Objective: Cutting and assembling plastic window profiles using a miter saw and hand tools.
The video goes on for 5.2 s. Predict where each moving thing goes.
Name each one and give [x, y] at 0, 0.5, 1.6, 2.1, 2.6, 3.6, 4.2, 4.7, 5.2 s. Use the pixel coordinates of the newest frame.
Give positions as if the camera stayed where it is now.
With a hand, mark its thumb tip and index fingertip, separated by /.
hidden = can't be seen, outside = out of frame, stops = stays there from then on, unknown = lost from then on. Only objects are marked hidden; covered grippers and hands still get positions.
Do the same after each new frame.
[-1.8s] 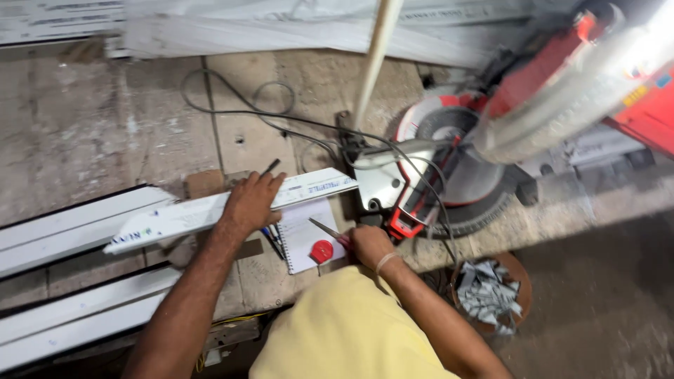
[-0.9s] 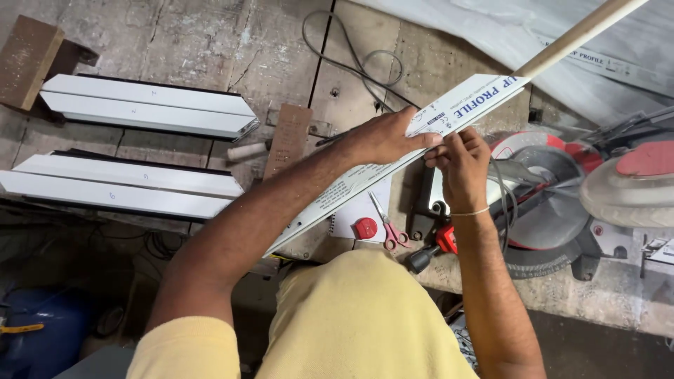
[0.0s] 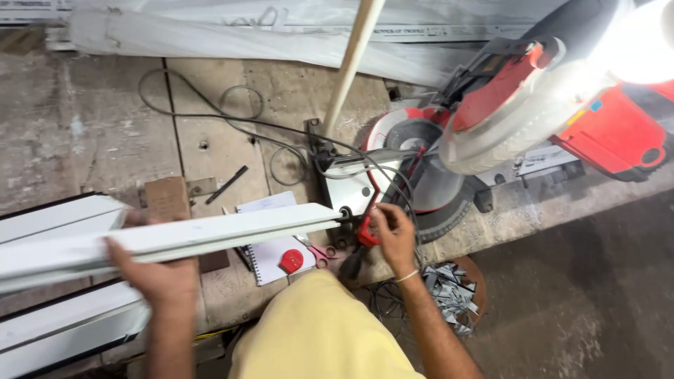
white mitered window profile: [163, 242] [231, 224] [239, 226] stops
long gray sealing strip: [300, 153] [300, 153] [323, 147] [321, 144] [319, 157] stops
left hand: [103, 242]/[130, 212] [198, 224]/[217, 209] [322, 235]/[322, 228] [358, 212]/[366, 214] [318, 241]/[314, 245] [328, 250]/[330, 266] [290, 215]/[289, 217] stops
right hand: [370, 216]/[371, 207] [372, 193]/[373, 187] [392, 193]/[401, 170] [388, 199]/[399, 180] [379, 224]/[376, 217] [357, 261]/[355, 252] [377, 222]/[377, 218] [370, 221]/[370, 216] [370, 230]/[366, 212]

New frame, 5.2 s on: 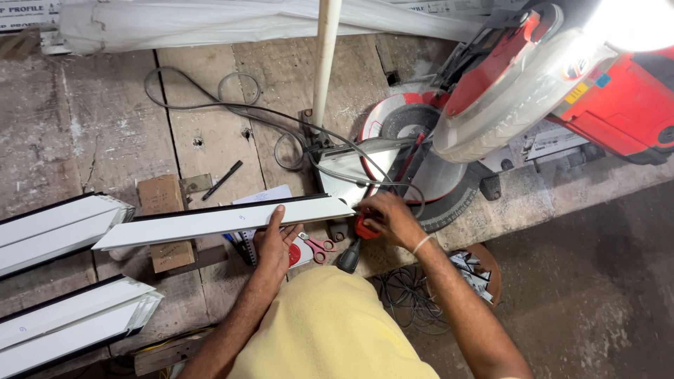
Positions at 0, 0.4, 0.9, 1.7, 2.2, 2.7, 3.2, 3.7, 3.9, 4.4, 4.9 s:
white mitered window profile: [224, 222] [224, 222] [223, 222] [217, 223] [214, 224] [221, 222] [155, 140] [156, 154] [156, 171] [181, 203] [194, 223]
long gray sealing strip: [303, 145] [303, 144] [304, 144] [301, 143] [301, 143] [297, 143] [294, 142] [282, 136] [278, 139] [269, 140] [261, 146]
left hand: [282, 210]/[283, 213] [281, 212]/[283, 214] [277, 212]/[280, 213] [272, 213]/[276, 214] [268, 213]/[273, 213] [275, 218]/[277, 218] [292, 229]/[277, 219] [248, 206]/[245, 205] [214, 193]/[213, 193] [178, 203]/[169, 202] [239, 254]/[251, 238]
right hand: [364, 223]/[360, 205] [360, 222]/[358, 208] [357, 224]/[357, 215] [366, 224]/[365, 218] [358, 221]/[356, 214] [330, 204]/[326, 189] [260, 173]/[263, 178] [262, 177]/[264, 188] [269, 189]/[271, 195] [281, 204]/[285, 206] [287, 214]/[292, 216]

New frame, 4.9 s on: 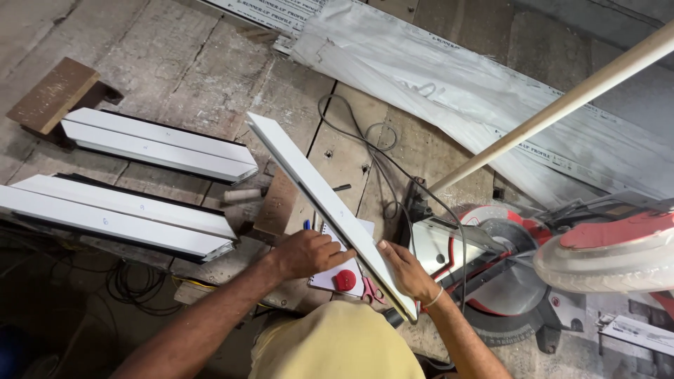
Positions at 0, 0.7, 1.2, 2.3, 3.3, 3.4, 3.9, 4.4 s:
white mitered window profile: [330, 208] [331, 224] [328, 224] [296, 223] [303, 223] [300, 218] [303, 219] [305, 223]
pink-handled scissors: [370, 291] [370, 291] [370, 291] [370, 291] [385, 300] [385, 319] [416, 330] [415, 287]
long gray sealing strip: [388, 184] [381, 193] [376, 193] [414, 217] [408, 204] stops
left hand: [334, 252]/[351, 246] [310, 224]/[306, 205] [309, 222]/[292, 198] [323, 244]/[331, 212] [335, 244]/[335, 213] [334, 242]/[334, 212] [335, 240]/[331, 212] [331, 245]/[331, 215]
right hand: [383, 245]/[376, 250] [381, 253]/[366, 270] [382, 256]/[368, 269] [471, 267]/[473, 239] [388, 320]/[393, 307] [390, 341]/[391, 324] [409, 353]/[403, 340] [413, 304]/[408, 293]

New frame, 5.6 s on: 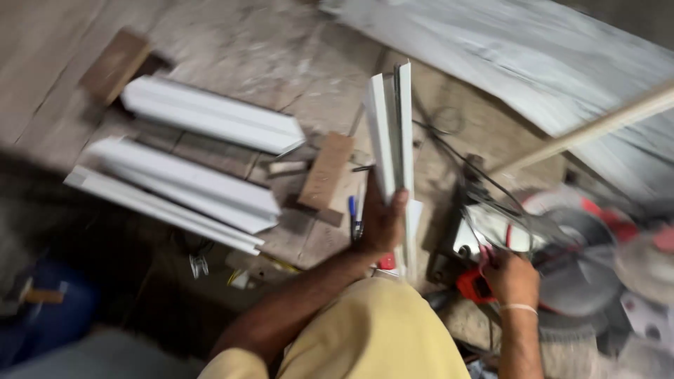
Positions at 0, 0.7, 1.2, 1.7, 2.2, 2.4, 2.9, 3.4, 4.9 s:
white mitered window profile: [393, 174] [373, 202] [380, 210] [381, 179] [393, 207] [392, 209] [377, 200] stops
white mitered window profile: [198, 263] [198, 263] [198, 263] [198, 263] [198, 263] [198, 263] [198, 263] [198, 263] [155, 273]
white mitered window profile: [163, 213] [163, 213] [163, 213] [163, 213] [163, 213] [163, 213] [163, 213] [163, 213] [149, 291]
left hand: [405, 192]/[393, 165] [367, 199]/[370, 191] [369, 200]/[363, 193] [384, 181]/[381, 164] [427, 248]/[439, 214] [416, 247]/[432, 213] [266, 311]/[263, 304] [231, 378]/[235, 375] [213, 293]/[217, 292]
right hand: [481, 252]/[495, 258] [399, 239]/[403, 227] [402, 244]/[404, 229] [413, 239]/[413, 218] [450, 273]/[452, 268] [447, 277]/[445, 273] [380, 286]/[380, 282] [252, 359]/[254, 350] [197, 280]/[192, 276]

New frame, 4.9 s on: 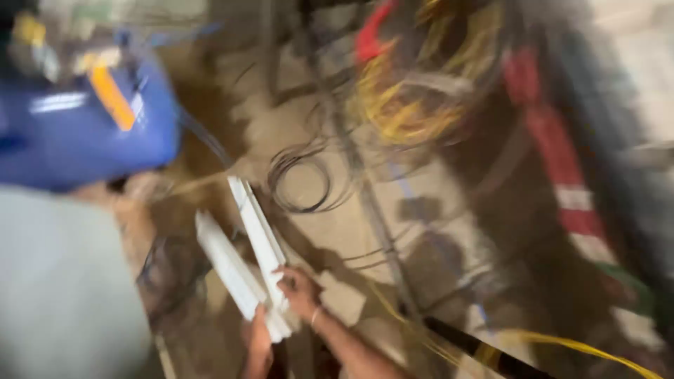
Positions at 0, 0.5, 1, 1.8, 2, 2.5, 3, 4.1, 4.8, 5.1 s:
white mitered window profile: [260, 240] outside hidden hidden hidden hidden hidden hidden outside outside
white mitered window profile: [240, 276] hidden hidden hidden hidden outside outside outside outside outside

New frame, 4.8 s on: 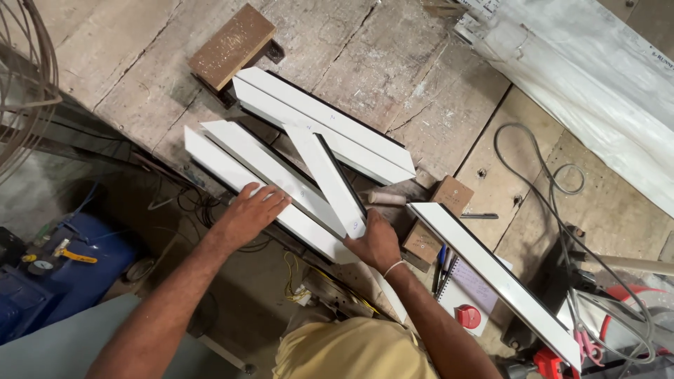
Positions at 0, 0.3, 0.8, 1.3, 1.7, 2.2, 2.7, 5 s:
white mitered window profile: [498, 279] [498, 279] [498, 279] [498, 279] [498, 279] [485, 267] [440, 134] hidden
white mitered window profile: [345, 211] [341, 209] [333, 212] [295, 181] [286, 182] [306, 192] [306, 192] hidden
left hand: [267, 213]/[287, 197] [270, 213]/[291, 197] [276, 216]/[279, 178] [287, 219]/[275, 191] [295, 223]/[279, 198] [437, 308]/[440, 283] [456, 325]/[453, 302] unknown
right hand: [346, 239]/[366, 220] [348, 240]/[366, 219] [344, 240]/[360, 219] [316, 215]/[327, 180] [322, 224]/[338, 186] [520, 321]/[547, 301] [494, 214]/[502, 191] outside

